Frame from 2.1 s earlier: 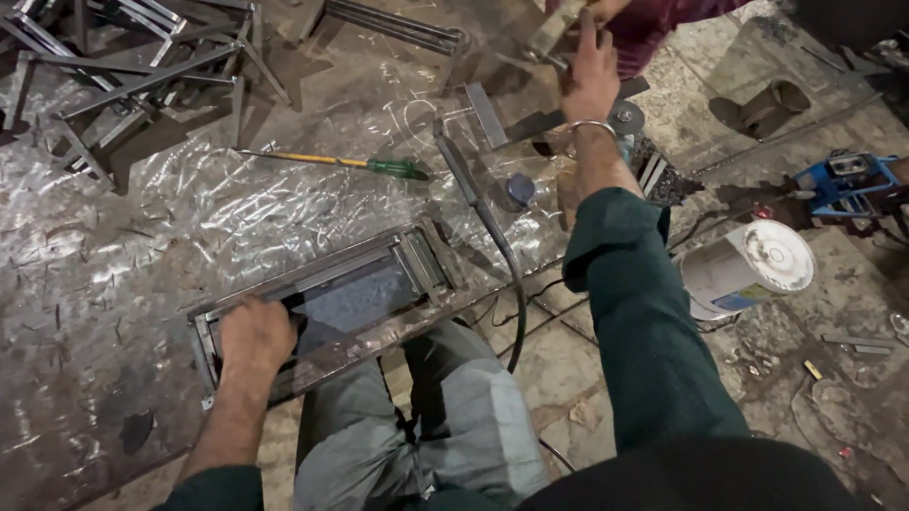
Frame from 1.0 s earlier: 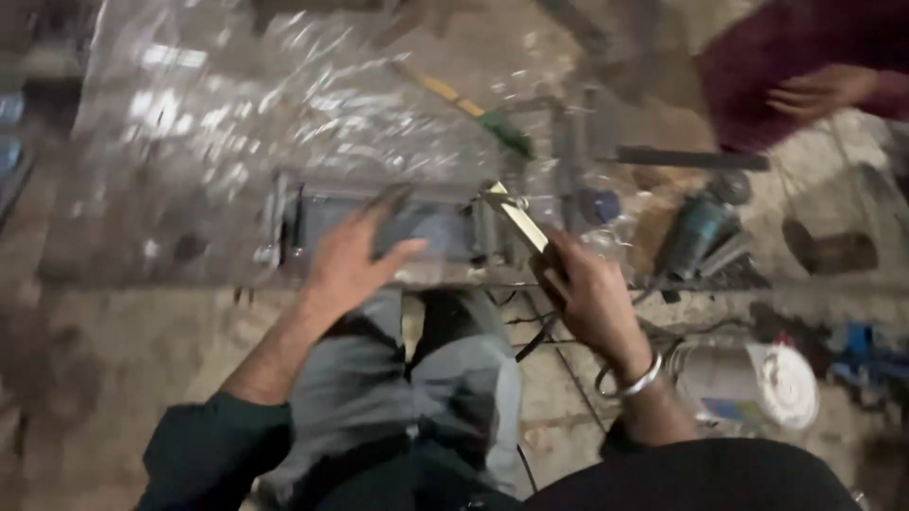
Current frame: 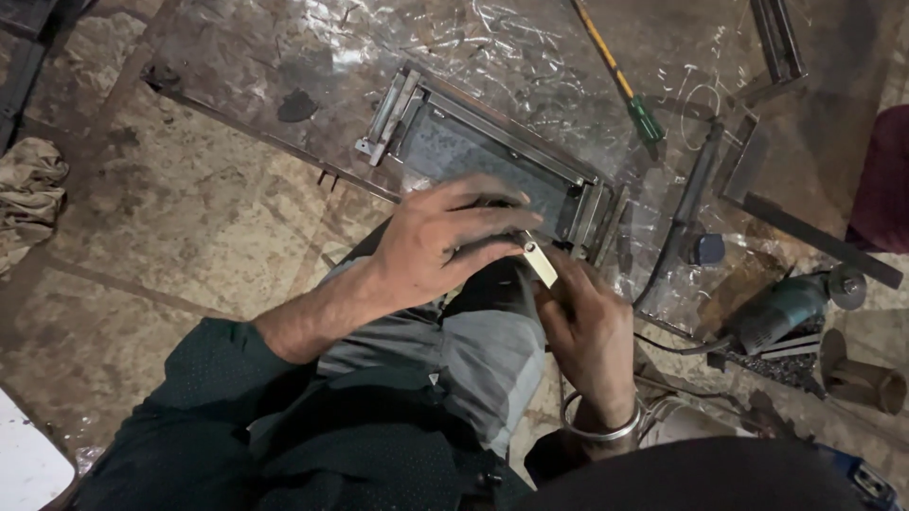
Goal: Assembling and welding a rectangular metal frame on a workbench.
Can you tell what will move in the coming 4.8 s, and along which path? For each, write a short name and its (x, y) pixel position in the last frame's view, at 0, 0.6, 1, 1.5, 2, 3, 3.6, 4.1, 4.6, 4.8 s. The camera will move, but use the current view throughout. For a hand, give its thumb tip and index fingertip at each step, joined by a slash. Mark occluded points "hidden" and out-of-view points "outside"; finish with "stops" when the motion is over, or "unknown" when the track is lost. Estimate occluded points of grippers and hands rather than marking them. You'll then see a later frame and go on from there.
brass-coloured metal hinge bar: (538, 263) (537, 266) (537, 265) (536, 264) (535, 265) (530, 277) (550, 285) (551, 278) (547, 266) (547, 265)
left hand: (515, 256)/(533, 223) (518, 253)/(531, 221) (516, 252)/(530, 219) (516, 251)/(526, 220) (516, 249)/(526, 219) (519, 256)/(524, 225) (536, 275)/(568, 218) (532, 264)/(560, 223) (526, 252)/(539, 226) (526, 252)/(537, 224)
right hand: (547, 290)/(551, 248) (538, 287)/(545, 251) (535, 286)/(544, 252) (536, 285)/(543, 250) (540, 288)/(544, 255) (527, 304)/(532, 280) (548, 323)/(529, 292) (541, 311)/(534, 281) (540, 287)/(552, 266) (539, 286)/(552, 263)

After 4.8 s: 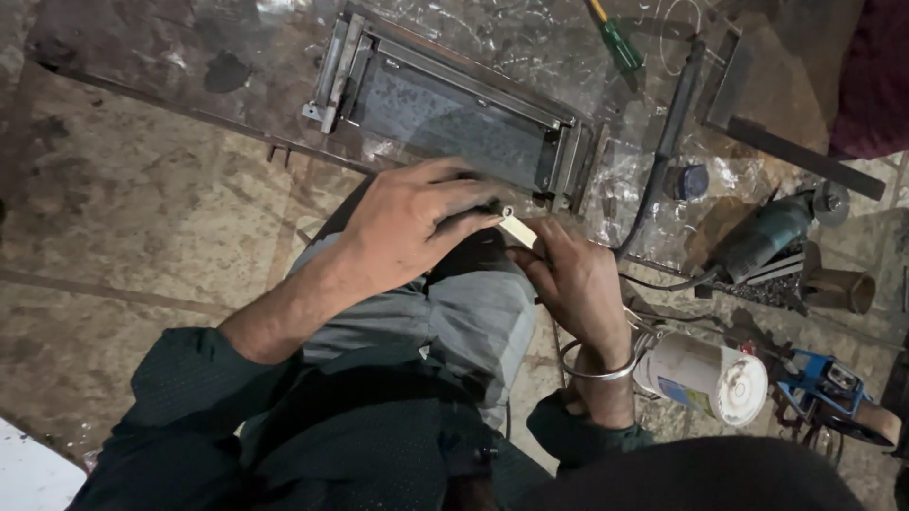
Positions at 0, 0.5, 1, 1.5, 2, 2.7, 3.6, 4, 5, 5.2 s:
brass-coloured metal hinge bar: (520, 231) (562, 235) (547, 209) (544, 202) (533, 206) (525, 198) (530, 201) stops
left hand: (493, 224)/(502, 190) (469, 216)/(469, 190) (458, 204)/(450, 188) (464, 189)/(454, 174) (451, 194)/(441, 178) (430, 185)/(424, 165) (434, 190)/(424, 168) (435, 190)/(424, 169) (436, 189)/(426, 169) (437, 196)/(433, 176)
right hand: (515, 252)/(526, 224) (535, 240)/(544, 209) (517, 212)/(528, 199) (514, 205)/(522, 192) (507, 214)/(519, 197) (497, 205)/(506, 184) (492, 201)/(503, 186) (495, 203)/(501, 185) (500, 203)/(510, 185) (550, 198)/(576, 160)

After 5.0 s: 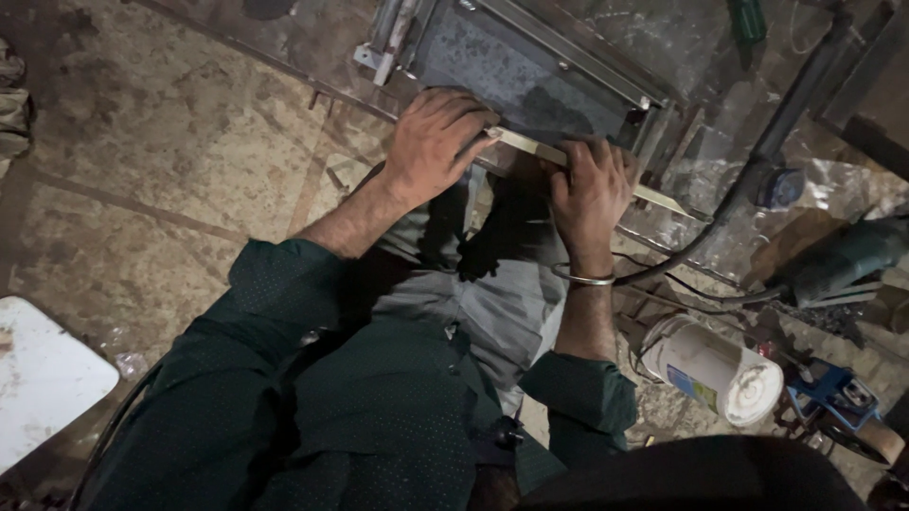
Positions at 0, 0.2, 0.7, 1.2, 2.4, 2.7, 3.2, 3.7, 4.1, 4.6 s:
brass-coloured metal hinge bar: (591, 170) (584, 172) (592, 186) (589, 184) (589, 196) (576, 192) (603, 192) (610, 191) (607, 187) (603, 185)
left hand: (491, 140)/(485, 117) (492, 147)/(491, 125) (496, 160)/(496, 134) (502, 162)/(498, 136) (491, 164)/(492, 143) (476, 151)/(480, 133) (511, 141)/(512, 122) (514, 148)/(518, 128) (511, 145)/(515, 127) (507, 139)/(507, 122)
right hand: (553, 166)/(567, 148) (607, 167)/(645, 130) (759, 149)/(806, 139) (766, 157)/(804, 129) (757, 160)/(765, 151) (749, 180)/(766, 177) (592, 162)/(622, 144) (593, 158)/(617, 149) (588, 151)/(606, 145) (591, 149)/(608, 144)

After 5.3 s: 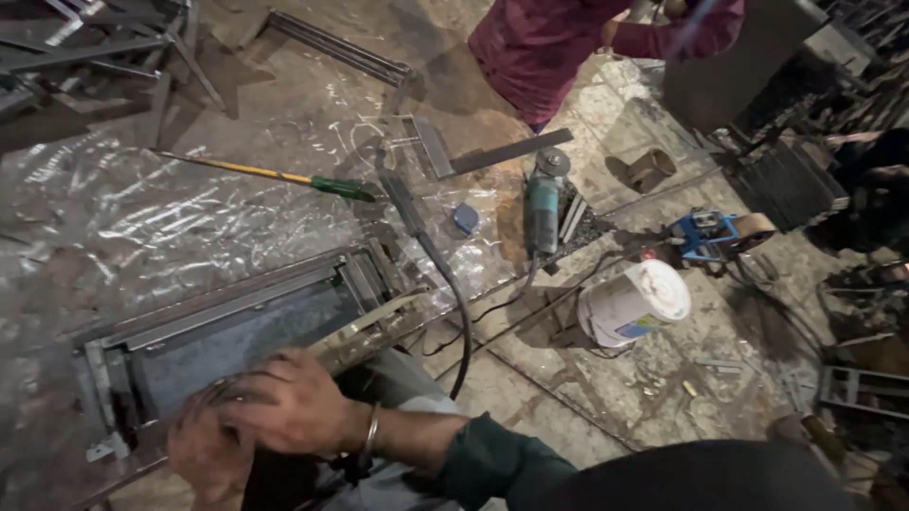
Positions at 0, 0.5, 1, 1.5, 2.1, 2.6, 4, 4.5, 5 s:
right hand: (247, 422)/(236, 405) (276, 338)/(293, 317) (274, 337)/(300, 331) stops

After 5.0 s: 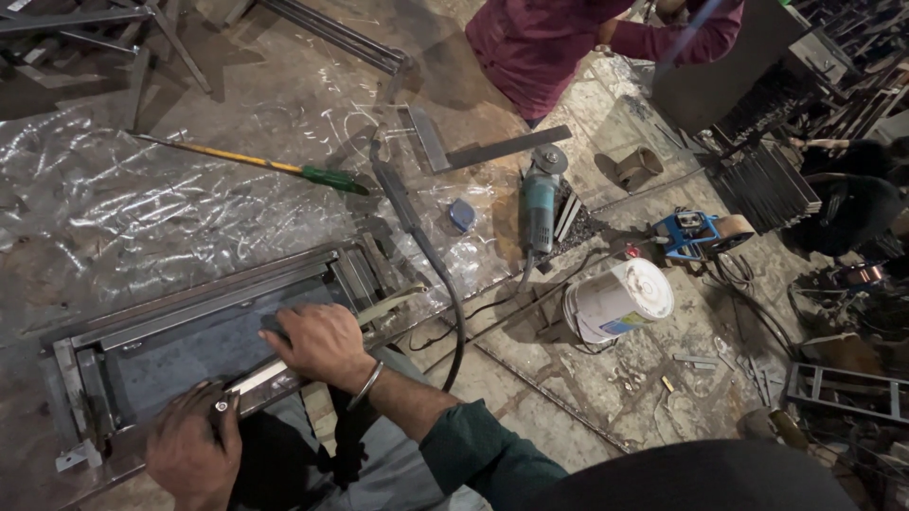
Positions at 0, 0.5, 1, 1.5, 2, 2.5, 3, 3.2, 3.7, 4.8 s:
left hand: (231, 394)/(216, 395) (231, 395)/(217, 394) (228, 397)/(211, 394) (227, 396)/(211, 394) (228, 400)/(211, 395) (228, 396)/(211, 391) (228, 397)/(212, 393) (228, 401)/(213, 397) (220, 402)/(200, 387) (222, 405)/(208, 391)
right hand: (263, 337)/(287, 327) (263, 337)/(287, 326) (259, 340)/(283, 327) (259, 339)/(285, 330) (260, 339)/(284, 327) (260, 338)/(283, 325) (261, 340)/(282, 328) (259, 339)/(283, 327) (272, 374)/(283, 343) (313, 359)/(305, 344)

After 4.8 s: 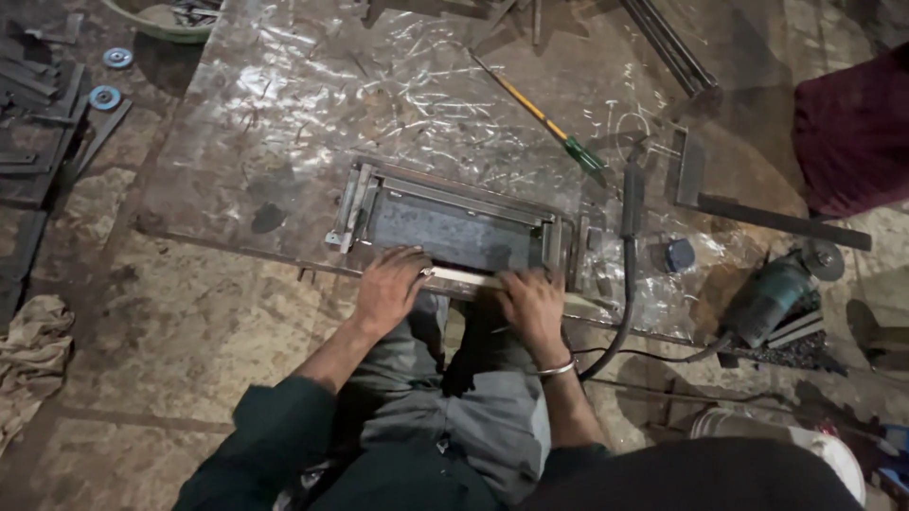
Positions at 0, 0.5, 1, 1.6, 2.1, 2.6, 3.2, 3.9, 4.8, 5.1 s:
brass-coloured metal hinge bar: (514, 285) (514, 290) (504, 288) (513, 290) (521, 287) (517, 288) (517, 282) (492, 266) (513, 283) (510, 289)
left hand: (428, 277)/(427, 260) (430, 276)/(432, 259) (433, 270)/(434, 251) (442, 273)/(433, 255) (469, 274)/(455, 255) (460, 273)/(447, 251) (452, 264)/(438, 247) (421, 251)/(421, 235) (424, 266)/(425, 246) (427, 268)/(424, 253)
right hand: (499, 292)/(502, 276) (496, 295)/(502, 277) (490, 293)/(501, 271) (438, 274)/(450, 256) (438, 272)/(451, 250) (439, 273)/(452, 250) (447, 262)/(455, 249) (530, 235)/(529, 235) (463, 261)/(478, 254) (471, 267)/(483, 263)

